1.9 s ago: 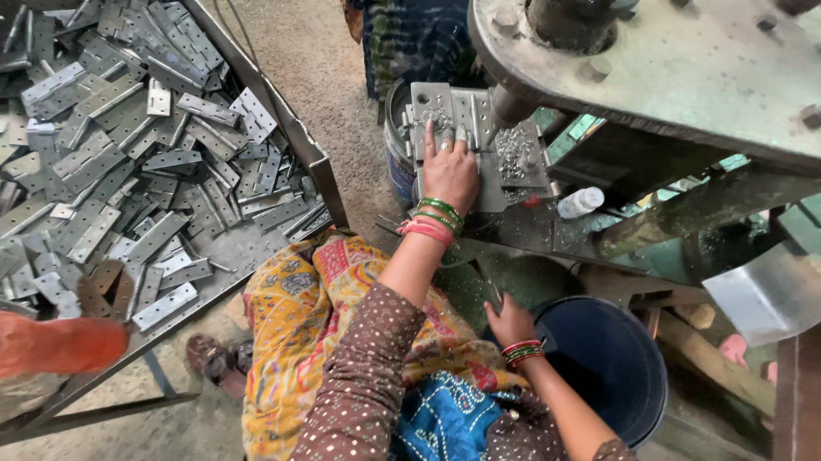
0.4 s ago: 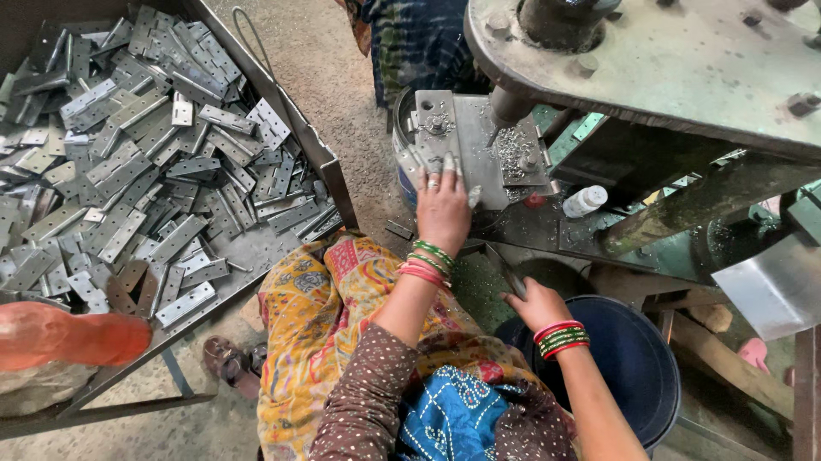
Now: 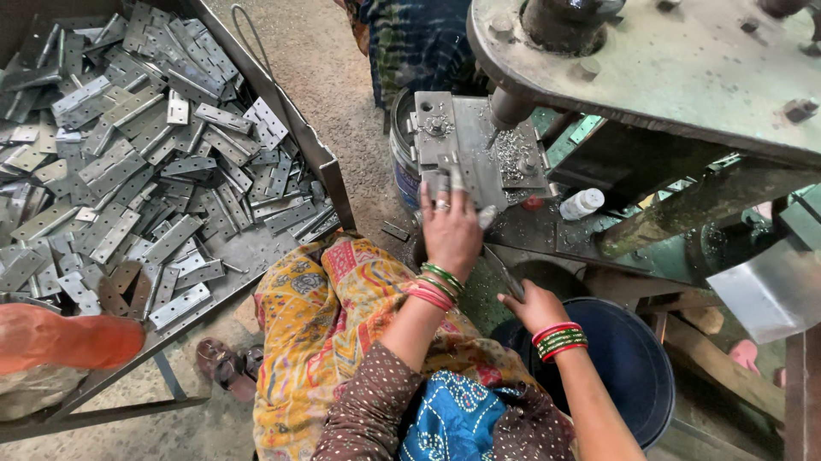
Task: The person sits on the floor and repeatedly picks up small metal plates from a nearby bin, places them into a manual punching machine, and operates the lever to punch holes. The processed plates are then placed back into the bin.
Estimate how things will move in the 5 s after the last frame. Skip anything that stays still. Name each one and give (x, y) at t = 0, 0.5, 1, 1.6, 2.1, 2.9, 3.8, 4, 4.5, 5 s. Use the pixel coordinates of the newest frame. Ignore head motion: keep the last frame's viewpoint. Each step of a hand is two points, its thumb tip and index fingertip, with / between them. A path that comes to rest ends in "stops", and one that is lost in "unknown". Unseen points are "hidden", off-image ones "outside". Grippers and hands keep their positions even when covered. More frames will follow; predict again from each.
metal press lever handle: (507, 278) (509, 278) (505, 275) (496, 284) (499, 287) (504, 286) (508, 244) (521, 246) (533, 245) (524, 249)
steel hinge plate: (452, 177) (487, 176) (478, 170) (476, 159) (476, 149) (472, 136) (456, 121) stops
left hand: (474, 210)/(461, 185) (494, 203)/(478, 182) (477, 191)/(468, 171) (477, 191)/(470, 172) (473, 188)/(466, 175) (473, 179)/(465, 171) (246, 216)/(233, 208) (187, 220)/(177, 215) (176, 240)/(165, 229) (176, 234)/(177, 230)
right hand: (500, 297)/(523, 299) (500, 296)/(520, 298) (498, 296)/(519, 297) (494, 300)/(510, 294) (492, 303)/(507, 301) (498, 302)/(518, 293) (508, 268)/(529, 252) (503, 263)/(525, 247) stops

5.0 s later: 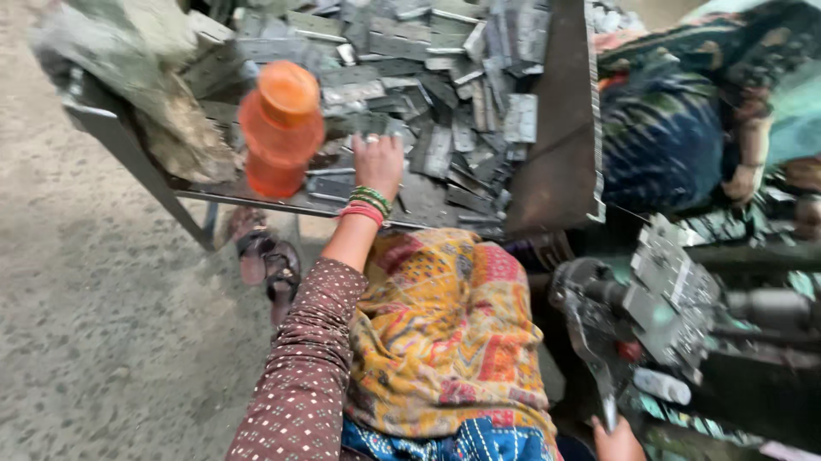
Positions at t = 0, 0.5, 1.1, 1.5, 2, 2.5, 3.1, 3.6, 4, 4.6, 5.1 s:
metal press lever handle: (608, 403) (585, 398) (571, 409) (576, 411) (575, 420) (537, 402) (532, 404) (534, 404) (545, 412) (589, 426) (598, 428)
steel hinge plate: (372, 128) (395, 155) (674, 325) (664, 335) (670, 337) (684, 333) (670, 323) (682, 308) (680, 304) (673, 339) (727, 387)
left hand: (394, 145)/(394, 142) (404, 167)/(406, 150) (641, 323)/(673, 313) (628, 344)/(644, 311) (643, 355)/(643, 336) (642, 359)/(646, 339) (640, 347)/(635, 332) (646, 338)/(637, 325) (649, 335)/(635, 323) (640, 370)/(638, 357) (697, 395)/(699, 386)
right hand: (584, 395)/(606, 400) (573, 416)/(591, 423) (560, 427)/(574, 430) (565, 432)/(579, 440) (566, 433)/(581, 431) (527, 413)/(538, 416) (522, 414)/(528, 418) (525, 414)/(534, 418) (534, 427)/(545, 434) (604, 436)/(610, 436) (607, 436)/(614, 434)

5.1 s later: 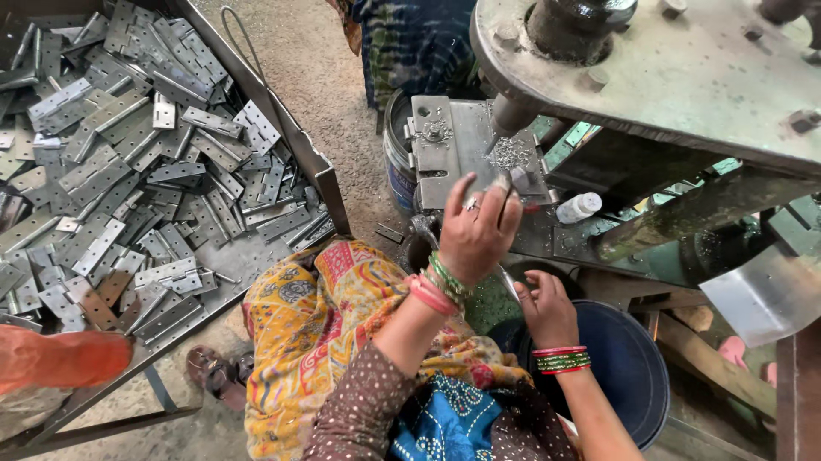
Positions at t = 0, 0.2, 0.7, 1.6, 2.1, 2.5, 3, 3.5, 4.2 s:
metal press lever handle: (511, 286) (504, 279) (507, 283) (507, 280) (501, 298) (495, 293) (499, 285) (515, 280) (536, 252)
steel hinge plate: (509, 186) (477, 169) (481, 179) (473, 160) (474, 160) (473, 141) (466, 126) (472, 118) (472, 118)
left hand: (508, 208)/(504, 200) (484, 204)/(483, 185) (480, 217)/(473, 201) (477, 200)/(469, 191) (480, 195)/(470, 192) (473, 183)/(465, 175) (464, 172)/(460, 165) (430, 206)/(431, 192) (174, 246)/(154, 241)
right hand: (518, 286)/(530, 276) (516, 288)/(529, 278) (511, 289)/(524, 282) (504, 308)/(523, 303) (496, 313)/(513, 306) (488, 308)/(503, 301) (495, 302)/(511, 295) (508, 302)/(527, 285) (526, 274)/(535, 264)

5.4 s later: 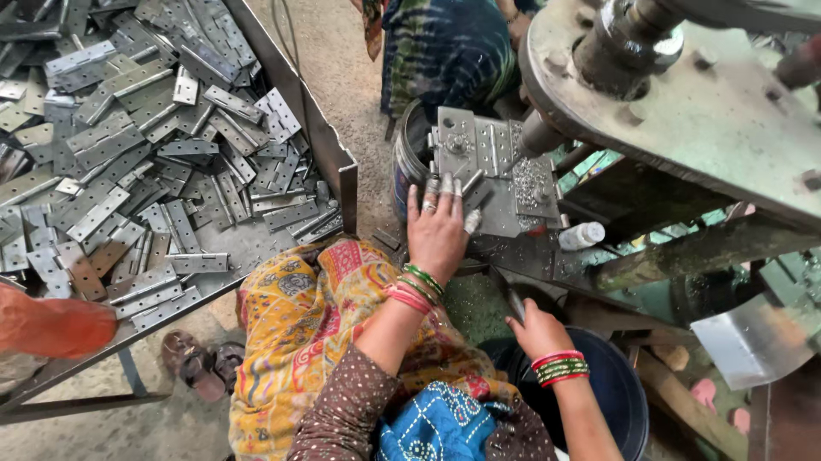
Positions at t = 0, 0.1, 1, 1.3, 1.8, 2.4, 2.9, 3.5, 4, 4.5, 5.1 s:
metal press lever handle: (512, 297) (511, 299) (512, 299) (501, 315) (506, 296) (509, 296) (495, 306) (499, 313) (527, 315) (518, 308) (513, 299)
steel hinge plate: (494, 147) (494, 147) (494, 147) (494, 147) (487, 129) (487, 118) hidden hidden hidden hidden hidden
steel hinge plate: (471, 190) (471, 192) (494, 191) (495, 191) (491, 176) (492, 164) (487, 160) (493, 158) (504, 227) (478, 194) (495, 188)
left hand: (473, 213)/(454, 180) (476, 222)/(459, 191) (496, 218)/(488, 197) (496, 216)/(487, 195) (495, 204)/(486, 190) (490, 202)/(487, 191) (486, 197)/(481, 193) (489, 193)/(487, 187) (499, 245)/(500, 229) (498, 221)/(492, 202) (503, 222)/(491, 209)
right hand: (508, 318)/(525, 308) (508, 318)/(525, 307) (508, 316)/(525, 309) (496, 322)/(512, 320) (503, 321)/(522, 318) (505, 323)/(523, 316) (494, 325)/(510, 318) (496, 328)/(511, 327) (544, 297)/(546, 295) (533, 306)/(539, 304) (523, 308)/(533, 306)

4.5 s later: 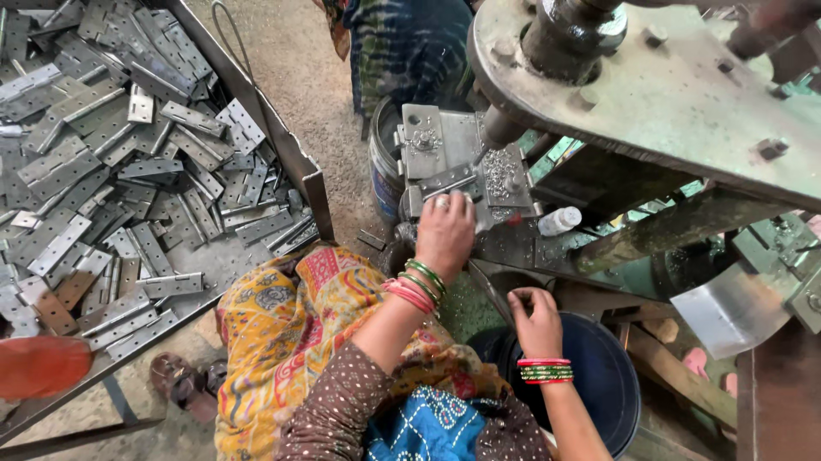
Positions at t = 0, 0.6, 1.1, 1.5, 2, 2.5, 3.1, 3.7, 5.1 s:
metal press lever handle: (498, 297) (492, 288) (482, 302) (476, 299) (488, 293) (491, 285) (491, 296) (501, 268) (490, 273)
steel hinge plate: (449, 183) (466, 176) (467, 176) (465, 164) (465, 149) (463, 137) stops
left hand: (468, 210)/(462, 191) (474, 211)/(462, 198) (473, 213)/(462, 195) (472, 197)/(459, 179) (463, 193)/(459, 185) (462, 188)/(458, 180) (431, 199)/(429, 191) (162, 266)/(162, 251) (193, 257)/(177, 246)
right hand: (512, 293)/(519, 291) (502, 296)/(513, 293) (476, 316)/(493, 310) (476, 316)/(492, 307) (487, 316)/(506, 309) (488, 315)/(511, 299) (480, 315)/(495, 307) (501, 291)/(517, 287) (492, 294)/(506, 293)

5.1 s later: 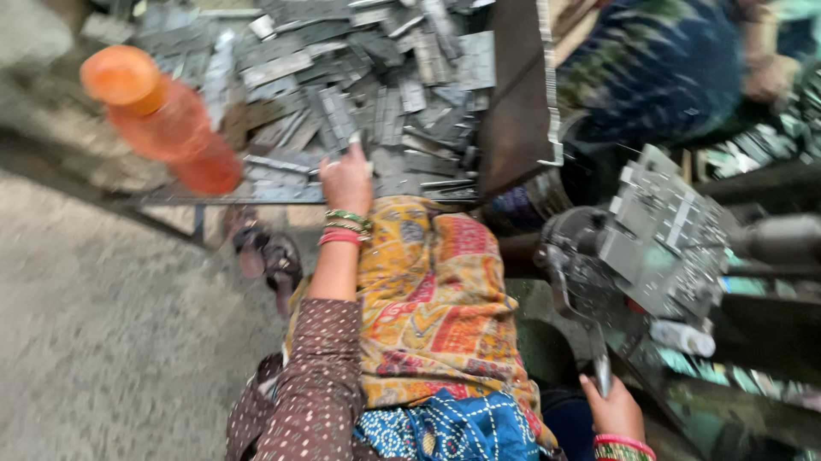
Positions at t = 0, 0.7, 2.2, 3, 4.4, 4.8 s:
metal press lever handle: (600, 361) (601, 370) (683, 438) (683, 438) (602, 381) (598, 379)
steel hinge plate: (353, 147) (715, 217) (709, 407) (688, 385) (682, 317) (672, 317)
left hand: (360, 161)/(354, 143) (659, 238)/(685, 224) (650, 404)/(691, 381) (661, 383)/(676, 352) (655, 355)/(683, 340) (660, 354)/(684, 322)
right hand: (582, 376)/(590, 383) (578, 384)/(592, 394) (701, 402)/(700, 380) (694, 403)/(686, 375) (584, 395)/(601, 401) (581, 394)/(598, 400)

